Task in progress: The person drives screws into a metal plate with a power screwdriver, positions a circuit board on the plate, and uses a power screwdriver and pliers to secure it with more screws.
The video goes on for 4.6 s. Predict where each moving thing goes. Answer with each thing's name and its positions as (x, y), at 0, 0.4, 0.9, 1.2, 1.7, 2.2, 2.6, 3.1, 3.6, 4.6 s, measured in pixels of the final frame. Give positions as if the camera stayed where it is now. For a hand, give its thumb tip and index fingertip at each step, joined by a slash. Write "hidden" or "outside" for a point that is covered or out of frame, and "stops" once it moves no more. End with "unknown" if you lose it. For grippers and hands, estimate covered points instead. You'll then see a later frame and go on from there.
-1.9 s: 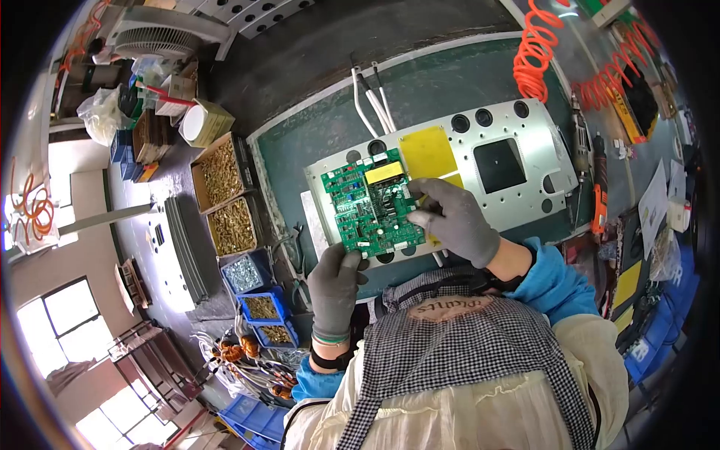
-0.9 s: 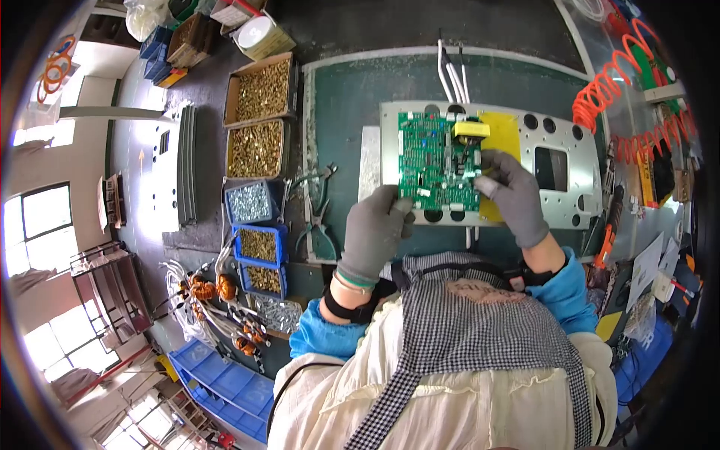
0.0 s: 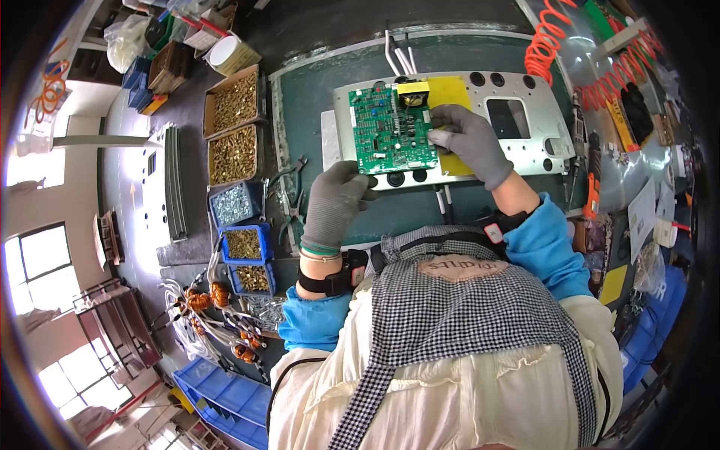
orange and black power screwdriver: (593, 174) (593, 174) (593, 174) (593, 174) (593, 174) (593, 174) (593, 174) (593, 174) (592, 180) (589, 191)
left hand: (362, 177)/(364, 169) (361, 174)/(364, 169) (361, 174)/(365, 170) (359, 175)/(362, 170) (362, 170)/(367, 170) (361, 172)/(368, 168) (359, 171)/(366, 168) (331, 193)/(332, 180) (245, 248)/(237, 245) (224, 243)/(230, 241)
right hand: (432, 135)/(431, 117) (431, 135)/(429, 116) (430, 133)/(428, 116) (431, 134)/(430, 117) (433, 139)/(432, 119) (434, 138)/(434, 117) (434, 138)/(432, 118) (466, 122)/(457, 104) (516, 96)/(505, 85) (593, 157)/(592, 144)

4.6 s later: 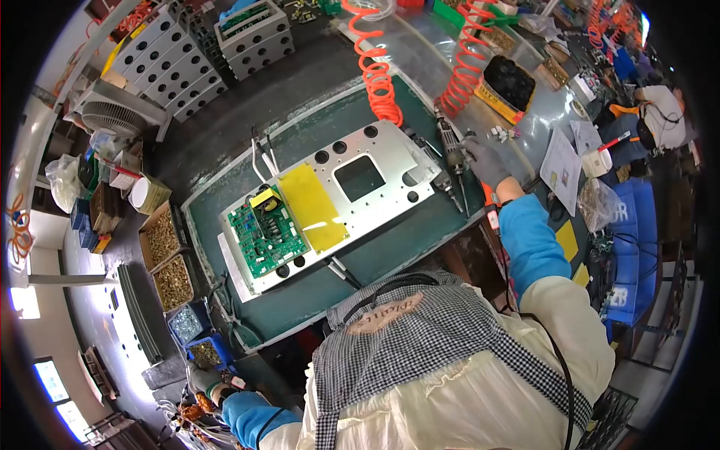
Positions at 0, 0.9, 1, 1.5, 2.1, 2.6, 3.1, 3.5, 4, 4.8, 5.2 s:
orange and black power screwdriver: (486, 186) (556, 151) (547, 161) (459, 184) (431, 178) (401, 153) (386, 147) (350, 79) (301, 93) (227, 112) (304, 86)
left hand: (192, 357)/(196, 354) (351, 262)/(342, 258) (363, 257)/(350, 252) (340, 277)/(330, 272) (326, 272)/(315, 267) (308, 267)/(298, 261) (311, 265)/(300, 256) (247, 277)/(239, 273) (250, 274)/(252, 274) (249, 274)/(251, 277) (242, 299)/(242, 280)
right hand: (469, 157)/(462, 146) (526, 161)/(516, 124) (532, 204)/(514, 130) (425, 235)/(393, 221) (371, 210)/(354, 211) (349, 167)/(333, 165) (342, 152)/(328, 154) (278, 115)/(279, 109) (252, 123)/(270, 114) (203, 159)/(206, 143) (257, 87)/(233, 98)

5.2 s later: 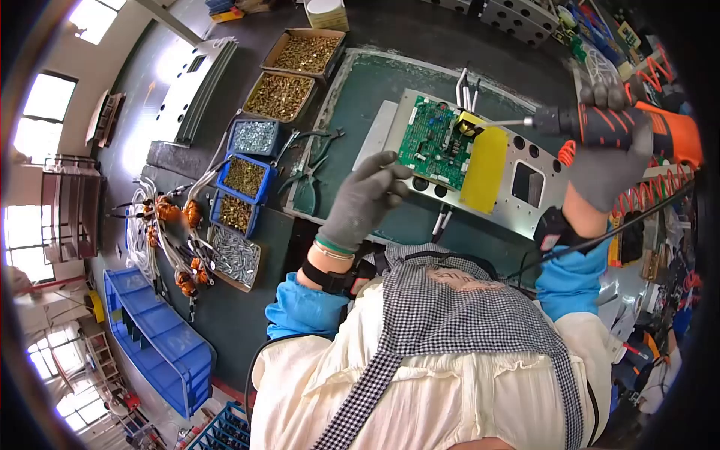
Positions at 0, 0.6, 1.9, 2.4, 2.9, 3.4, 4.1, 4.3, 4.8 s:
orange and black power screwdriver: (621, 128) (574, 187) (543, 160) (499, 129) (450, 81) (469, 100) (448, 81) (437, 86) (424, 94)
left hand: (389, 172)/(396, 157) (406, 174)/(429, 192) (414, 201)/(407, 195) (383, 199)/(395, 186) (386, 191)/(398, 190) (393, 178)/(404, 159) (394, 175)/(400, 163) (395, 174)/(401, 166) (397, 166)/(399, 161)
right hand: (640, 119)/(618, 93) (580, 179)/(559, 148) (532, 144)/(541, 113) (447, 126)/(475, 79) (389, 115)/(403, 58) (394, 121)/(425, 64) (391, 126)/(400, 64) (379, 140)/(386, 70) (370, 152)/(367, 82)

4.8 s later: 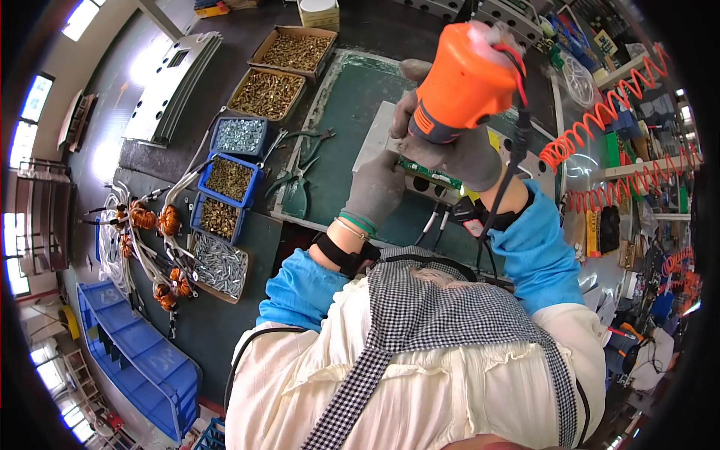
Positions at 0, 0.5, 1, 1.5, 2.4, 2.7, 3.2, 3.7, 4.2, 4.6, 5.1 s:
orange and black power screwdriver: (458, 92) (471, 72) (485, 89) (565, 150) (538, 151) (549, 115) (519, 59) (454, 15) (550, 54) (579, 160) (586, 185)
left hand: (399, 165)/(399, 160) (356, 168)/(369, 175) (360, 197)/(376, 179) (371, 194)/(392, 188) (404, 197)/(405, 182) (386, 167)/(378, 155) (372, 149)/(379, 141) (376, 147)/(385, 142) (396, 147)/(401, 145) (432, 190)/(432, 183) (429, 190)/(428, 176)
right hand: (400, 146)/(401, 75) (413, 119)/(416, 84) (435, 119)/(439, 53) (587, 154)/(558, 84) (540, 137)/(535, 115) (538, 97)/(534, 76) (482, 47)/(499, 34) (427, 23)/(428, 20) (530, 46)/(509, 37) (579, 152)/(552, 140) (569, 167)/(582, 145)

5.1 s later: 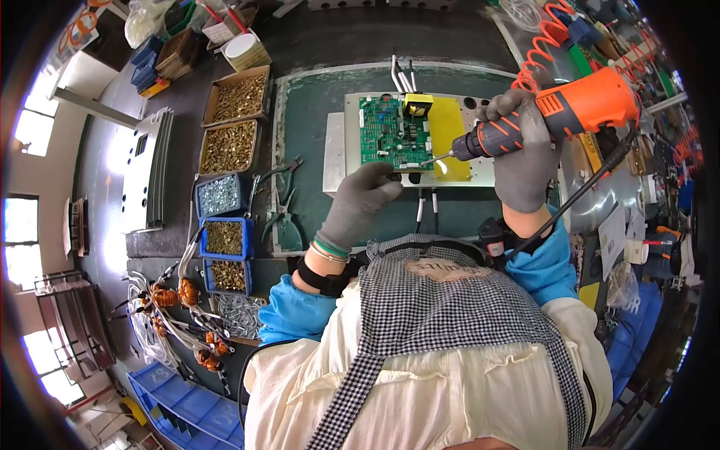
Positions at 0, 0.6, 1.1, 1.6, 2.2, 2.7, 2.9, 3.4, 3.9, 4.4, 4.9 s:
orange and black power screwdriver: (549, 116) (533, 121) (507, 109) (501, 96) (497, 75) (538, 107) (535, 114) (506, 115) (506, 123) (509, 101) (496, 87)
green-handled long-nose pliers: (282, 216) (282, 216) (282, 216) (282, 216) (282, 216) (282, 216) (282, 216) (282, 216) (282, 217) (271, 240) (381, 215)
left hand: (397, 184)/(393, 170) (382, 177)/(393, 176) (376, 171)/(391, 174) (376, 170)/(389, 174) (376, 171)/(390, 174) (337, 199)/(336, 175) (367, 155)/(374, 139) (248, 228)/(241, 213) (299, 230)/(281, 231) (257, 267)/(269, 240) (377, 256)/(365, 217)
right hand: (521, 105)/(528, 74) (476, 133)/(494, 76) (456, 158)/(446, 65) (466, 172)/(426, 76) (484, 137)/(444, 105) (492, 142)/(498, 55) (480, 144)/(478, 89) (460, 134)/(461, 123) (451, 145)/(455, 116) (453, 135)/(470, 61) (448, 131)/(454, 61)

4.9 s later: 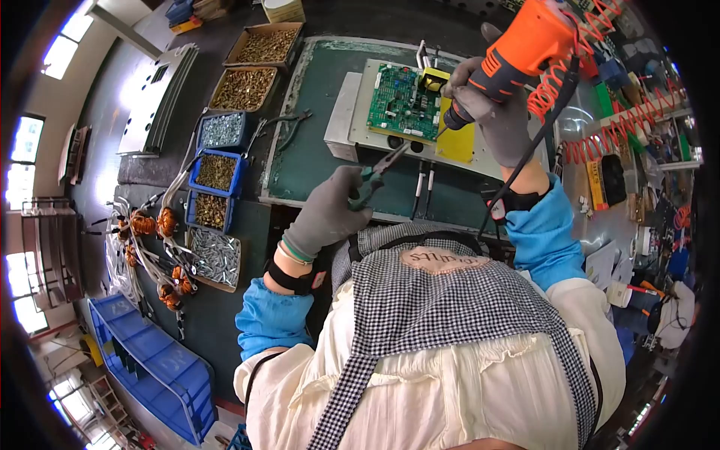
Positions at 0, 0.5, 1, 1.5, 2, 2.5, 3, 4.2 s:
orange and black power screwdriver: (510, 62) (512, 69) (500, 68) (511, 55) (498, 50) (513, 58) (598, 138) (488, 87)
green-handled long-nose pliers: (376, 173) (409, 156) (406, 154) (405, 151) (403, 152) (410, 158) (407, 151) (260, 156)
left hand: (363, 210)/(360, 168) (389, 187)/(393, 143) (379, 177)/(386, 144) (379, 173)/(383, 144) (376, 175)/(387, 142) (383, 179)/(388, 148) (377, 175)/(385, 145) (326, 167)/(318, 135)
right hand: (458, 91)/(475, 33) (459, 100)/(476, 40) (441, 102)/(452, 92) (459, 95)/(467, 28) (457, 104)/(449, 22) (472, 105)/(458, 55) (576, 124)/(571, 108) (483, 77)/(481, 44)

